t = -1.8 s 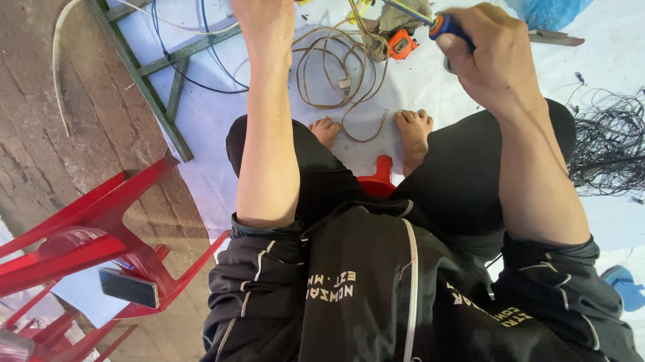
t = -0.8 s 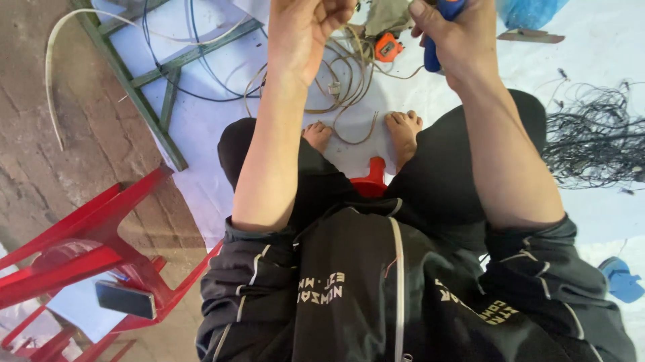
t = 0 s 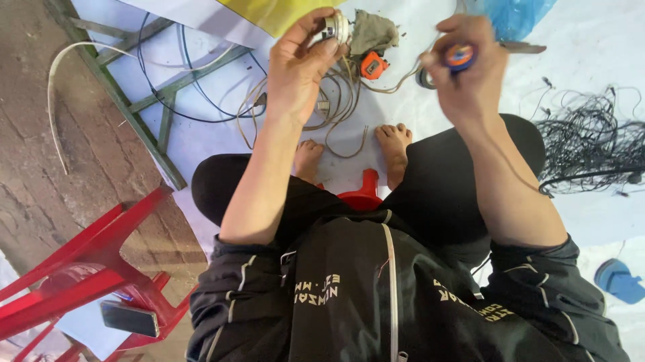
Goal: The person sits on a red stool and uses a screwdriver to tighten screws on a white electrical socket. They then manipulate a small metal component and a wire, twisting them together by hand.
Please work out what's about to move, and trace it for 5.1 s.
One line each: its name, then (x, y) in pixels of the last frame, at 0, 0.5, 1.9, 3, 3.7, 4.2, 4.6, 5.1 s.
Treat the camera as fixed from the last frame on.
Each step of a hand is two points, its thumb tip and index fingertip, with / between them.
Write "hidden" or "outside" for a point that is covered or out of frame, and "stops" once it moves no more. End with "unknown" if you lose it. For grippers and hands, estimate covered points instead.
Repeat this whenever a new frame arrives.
blue and orange handled screwdriver: (460, 55) (441, 54) (408, 64) (407, 62) (382, 67) (412, 51) (387, 66) (372, 76)
white and grey lamp socket: (331, 29) (323, 34) (349, 58) (357, 65) (289, 16) (278, 24) (262, 10) (247, 10)
white threaded socket ring: (342, 28) (326, 34) (351, 57) (358, 64) (289, 16) (278, 24) (262, 10) (246, 9)
left hand: (338, 44)/(331, 14) (320, 39)/(322, 16) (354, 77)/(355, 34) (363, 80)/(366, 49) (284, 37)/outside (260, 37)/(283, 11) (242, 18)/outside (222, 12)/(266, 6)
right hand: (416, 57)/(436, 32) (405, 57)/(419, 49) (365, 69)/(374, 66) (372, 64)/(381, 68) (378, 74)/(380, 49) (394, 66)/(401, 37) (379, 85)/(384, 52) (368, 98)/(370, 64)

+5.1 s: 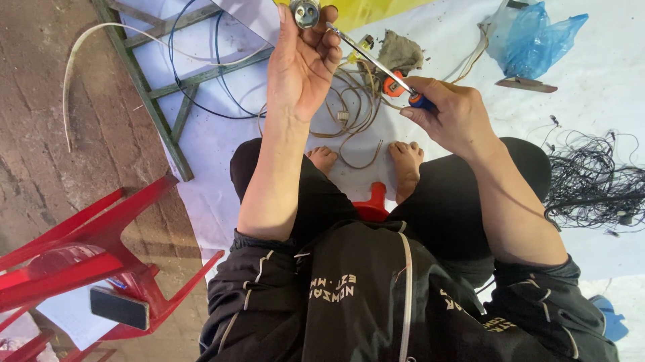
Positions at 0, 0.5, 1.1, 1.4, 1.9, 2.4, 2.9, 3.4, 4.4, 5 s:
blue and orange handled screwdriver: (409, 92) (406, 95) (407, 92) (457, 90) (446, 86) (453, 92) stops
white and grey lamp socket: (305, 13) (332, 21) (321, 9) (366, 42) (407, 87) (413, 88) (419, 90) (416, 89) (411, 94) (414, 89)
white threaded socket ring: (304, 12) (331, 16) (319, 7) (362, 41) (408, 87) (411, 88) (415, 90) (412, 89) (407, 94) (409, 89)
left hand: (282, 12)/(323, 12) (319, 23)/(324, 18) (319, 21)/(312, 10) (368, 59)/(365, 19) (411, 101)/(419, 68) (416, 108)/(420, 68) (420, 113)/(417, 63) (413, 104)/(404, 78) (406, 98)/(390, 120) (415, 116)/(412, 71)
right hand: (402, 111)/(409, 79) (402, 113)/(404, 82) (404, 111)/(407, 95) (421, 94)/(436, 99) (413, 97)/(417, 73) (416, 101)/(422, 79) (423, 103)/(425, 79) (419, 105)/(423, 80) (414, 112)/(421, 83) (417, 106)/(423, 79)

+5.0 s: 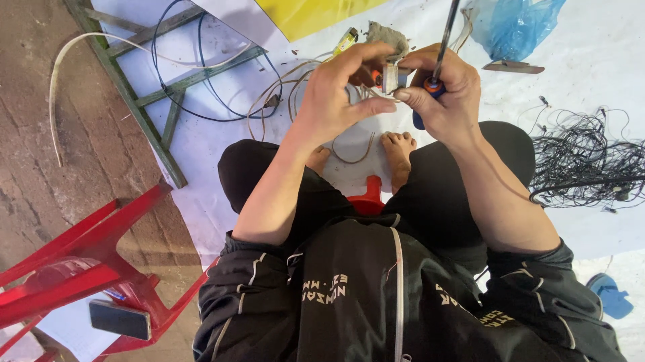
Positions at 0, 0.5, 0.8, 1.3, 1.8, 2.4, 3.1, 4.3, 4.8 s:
left hand: (397, 104)/(391, 59) (386, 81)/(382, 99) (387, 84)/(383, 97) (405, 99)/(391, 55) (402, 95)/(389, 62) (406, 97)/(388, 53) (405, 97)/(398, 62) (402, 98)/(399, 65) (399, 100)/(397, 64)
right hand: (398, 94)/(403, 67) (394, 100)/(399, 72) (393, 100)/(397, 71) (407, 77)/(406, 72) (406, 78)/(405, 71) (406, 78)/(406, 69) (413, 76)/(414, 67) (413, 81)/(417, 74) (404, 94)/(414, 65)

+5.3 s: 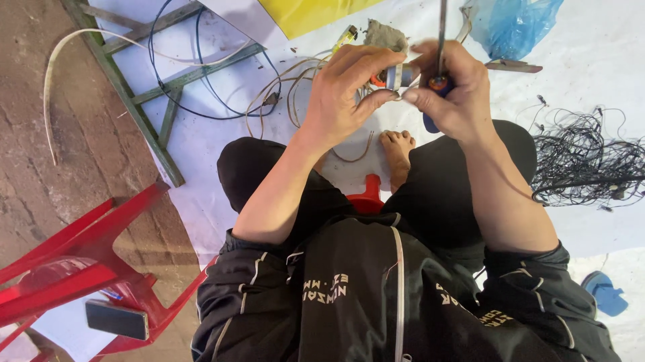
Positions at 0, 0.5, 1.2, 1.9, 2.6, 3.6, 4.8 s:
blue and orange handled screwdriver: (439, 79) (443, 78) (438, 77) (443, 80) (405, 90) (511, 19) (443, 63)
white and grey lamp socket: (399, 76) (400, 77) (392, 76) (359, 88) (356, 45) (380, 18) (391, 55)
white threaded socket ring: (396, 76) (397, 77) (399, 76) (412, 73) hidden outside outside
left hand: (402, 96)/(401, 58) (402, 95)/(401, 57) (401, 92)/(400, 55) (368, 105)/(361, 73) (362, 61)/(366, 25) (378, 34)/outside (395, 60)/(394, 27)
right hand: (405, 87)/(414, 61) (411, 87)/(415, 56) (400, 92)/(409, 61) (418, 92)/(420, 80) (386, 74)/(391, 78) outside (403, 66)/(409, 48)

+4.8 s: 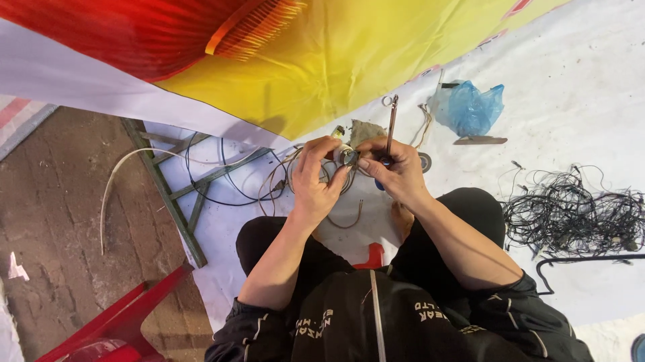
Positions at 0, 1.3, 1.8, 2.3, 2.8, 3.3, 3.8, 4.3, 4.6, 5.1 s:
blue and orange handled screwdriver: (387, 156) (389, 148) (373, 159) (404, 128) (372, 156) (379, 152) (375, 153) (376, 156) (393, 141) (369, 155)
white and grey lamp socket: (346, 156) (310, 145) (299, 142) (300, 142) (301, 140) (307, 142) (293, 139) (303, 144) (298, 139) (282, 152)
left hand: (348, 159)/(339, 141) (315, 151)/(306, 135) (306, 146)/(294, 135) (310, 149)/(294, 134) (308, 146)/(295, 131) (312, 146)/(303, 131) (298, 150)/(286, 127) (310, 150)/(303, 131) (289, 141)/(299, 128) (263, 138)/(296, 137)
right hand: (358, 161)/(361, 148) (375, 152)/(378, 151) (366, 158)/(354, 150) (398, 131)/(390, 120) (367, 155)/(362, 149) (372, 152)/(368, 147) (371, 152)/(364, 145) (369, 155)/(365, 151) (379, 139)/(377, 134) (365, 156)/(359, 151)

